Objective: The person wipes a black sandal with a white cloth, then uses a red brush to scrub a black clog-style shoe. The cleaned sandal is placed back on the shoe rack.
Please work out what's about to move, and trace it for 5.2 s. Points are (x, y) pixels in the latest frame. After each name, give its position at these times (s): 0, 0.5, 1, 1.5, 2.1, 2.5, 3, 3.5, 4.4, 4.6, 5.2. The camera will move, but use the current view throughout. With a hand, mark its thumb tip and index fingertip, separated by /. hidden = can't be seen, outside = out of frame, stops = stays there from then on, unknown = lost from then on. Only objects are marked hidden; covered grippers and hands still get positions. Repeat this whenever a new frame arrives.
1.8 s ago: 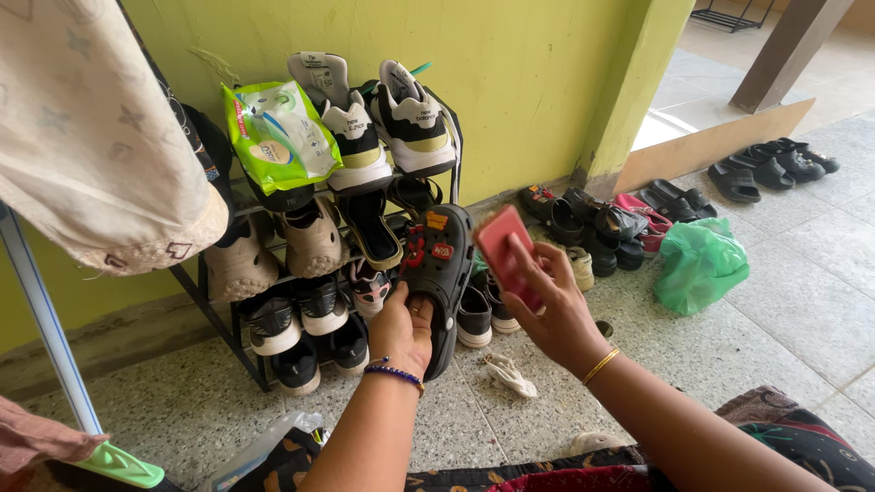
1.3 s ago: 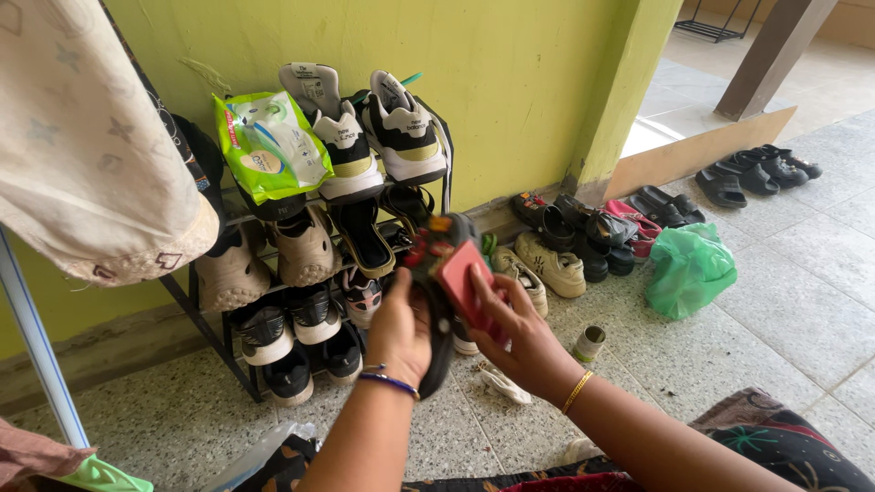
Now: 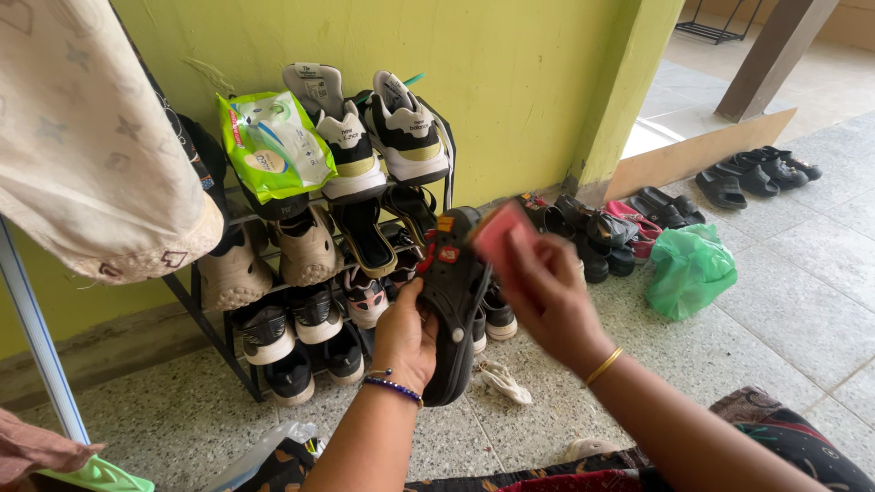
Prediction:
black clog with colorful charms: (453, 301) (458, 302) (455, 297) (460, 307) (451, 293) (463, 292) (457, 302) (457, 319) (426, 303) (463, 327) (447, 317)
red scrub brush: (509, 254) (503, 258) (505, 256) (476, 273) (500, 273) (564, 222) (561, 229) (543, 252) (516, 277) (550, 253) (526, 260)
left hand: (413, 283)/(424, 279) (422, 287)/(435, 284) (418, 283)/(431, 279) (423, 284)/(434, 283) (438, 286)/(446, 282) (470, 298)/(468, 297) (480, 306)/(468, 308) (502, 320)/(486, 311) (467, 305)/(452, 304) (513, 333)/(497, 325) (498, 329)/(483, 322)
right hand: (506, 290)/(511, 235) (498, 300)/(502, 242) (497, 300)/(505, 239) (486, 319)/(483, 262) (487, 312)/(503, 253) (550, 251)/(577, 202) (542, 247)/(571, 200) (523, 273)/(548, 225) (505, 310)/(516, 258) (534, 275)/(555, 236) (519, 290)/(528, 246)

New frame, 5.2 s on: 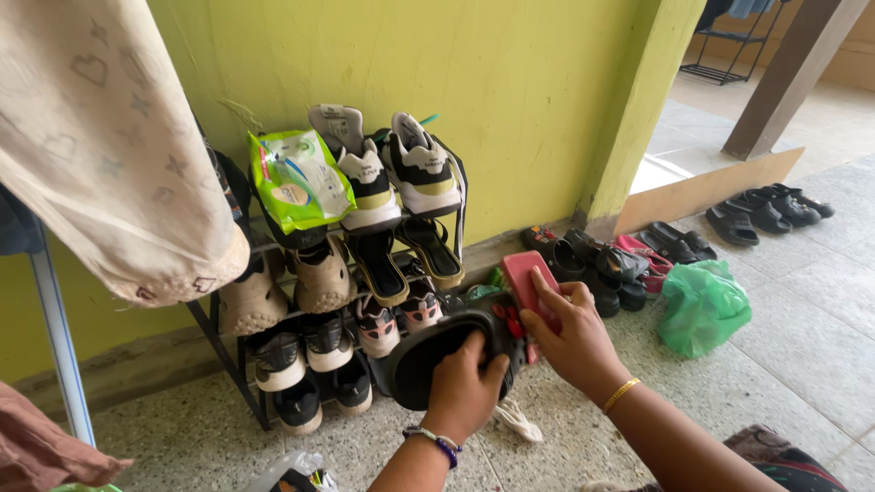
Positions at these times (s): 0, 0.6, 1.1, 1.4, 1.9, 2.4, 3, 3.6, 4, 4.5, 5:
black clog with colorful charms: (457, 344) (461, 343) (446, 303) (469, 319) (428, 290) (433, 298) (422, 293) (421, 278) (437, 319) (489, 343) (497, 384)
red scrub brush: (533, 290) (519, 291) (508, 307) (533, 270) (499, 300) (491, 307) (478, 342) (505, 346) (547, 292) (545, 276) (559, 267)
left hand: (506, 357)/(492, 349) (517, 370)/(502, 363) (461, 312)/(459, 299) (492, 326)/(486, 312) (423, 299)/(422, 288) (403, 297)/(412, 296) (384, 298)/(396, 296) (381, 296)/(395, 290) (424, 326)/(431, 313) (466, 347)/(475, 333) (473, 368)/(485, 355)
right hand: (526, 318)/(535, 276) (514, 321)/(513, 275) (506, 346)/(506, 291) (520, 304)/(535, 246) (500, 341)/(486, 288) (500, 356)/(491, 297) (475, 389)/(479, 318) (495, 373)/(512, 307) (549, 314)/(557, 261) (541, 285)/(556, 249) (554, 273)/(567, 239)

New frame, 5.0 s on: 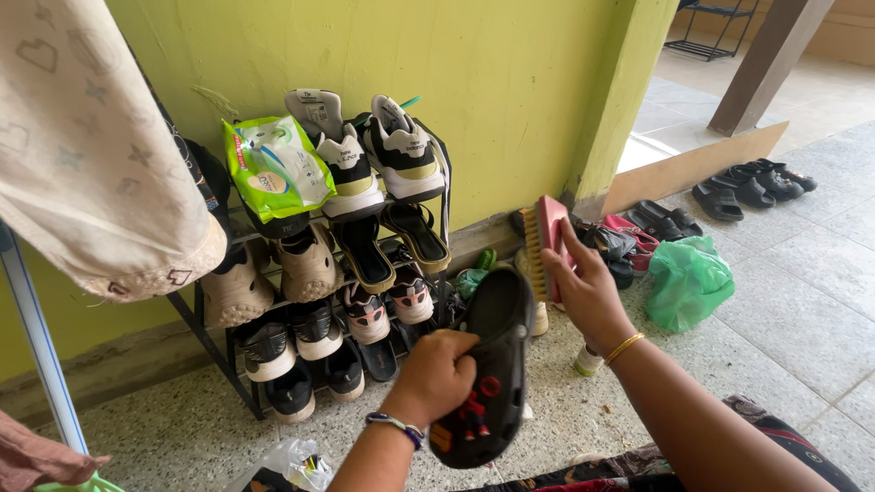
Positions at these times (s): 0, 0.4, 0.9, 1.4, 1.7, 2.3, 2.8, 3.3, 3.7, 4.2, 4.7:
black clog with colorful charms: (488, 366) (498, 359) (482, 359) (477, 326) (455, 288) (400, 295) (437, 296) (352, 277) (360, 280) (343, 274) (374, 275)
red scrub brush: (548, 249) (561, 260) (528, 330) (517, 302) (519, 290) (463, 307) (483, 315) (427, 327) (420, 299) (448, 345) (453, 341)
left hand: (464, 352)/(476, 338) (477, 358)/(489, 355) (443, 322)/(449, 325) (435, 302)/(467, 285) (386, 275)/(369, 257) (333, 288)/(394, 255) (383, 278)/(446, 259) (279, 267)/(346, 235) (309, 285)/(366, 248) (314, 263)/(299, 240) (343, 267)/(321, 239)
right hand: (544, 254)/(557, 220) (562, 264)/(569, 227) (523, 323)/(508, 298) (514, 340)/(504, 288) (505, 318)/(505, 265) (482, 344)/(464, 284) (468, 336)/(461, 294) (457, 369)/(425, 312) (428, 342)/(415, 283) (472, 379)/(442, 329) (459, 374)/(440, 321)

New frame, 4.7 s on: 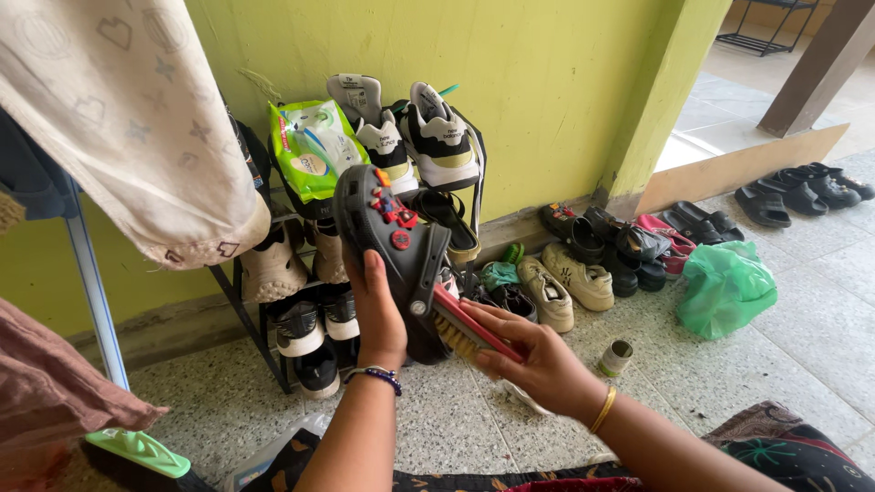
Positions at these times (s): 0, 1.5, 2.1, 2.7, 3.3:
black clog with colorful charms: (398, 262) (418, 373) (426, 390) (429, 383) (427, 363)
red scrub brush: (474, 328) (493, 401) (489, 427) (492, 417) (492, 417)
left hand: (368, 253)/(348, 225) (376, 343)/(386, 357) (388, 371)/(402, 379) (389, 374)/(404, 378) (425, 377)/(420, 381)
right hand: (478, 364)/(461, 311) (485, 416)/(504, 397) (499, 430)/(499, 417) (463, 374)/(456, 398) (446, 369)/(443, 368)

